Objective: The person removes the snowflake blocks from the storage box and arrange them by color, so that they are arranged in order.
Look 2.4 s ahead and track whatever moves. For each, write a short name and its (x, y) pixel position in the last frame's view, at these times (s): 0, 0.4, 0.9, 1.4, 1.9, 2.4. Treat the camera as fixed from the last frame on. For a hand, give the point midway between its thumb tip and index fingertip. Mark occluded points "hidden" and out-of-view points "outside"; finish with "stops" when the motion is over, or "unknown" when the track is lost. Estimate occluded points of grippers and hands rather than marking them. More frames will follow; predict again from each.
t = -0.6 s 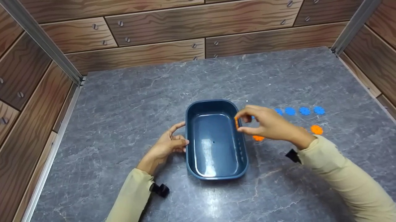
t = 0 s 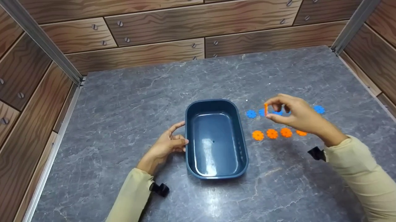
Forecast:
orange snowflake block: (266, 110) (288, 102) (316, 100) (329, 110) (332, 123) hidden
right hand: (270, 115) (290, 107) (317, 106) (331, 115) (333, 127) unknown

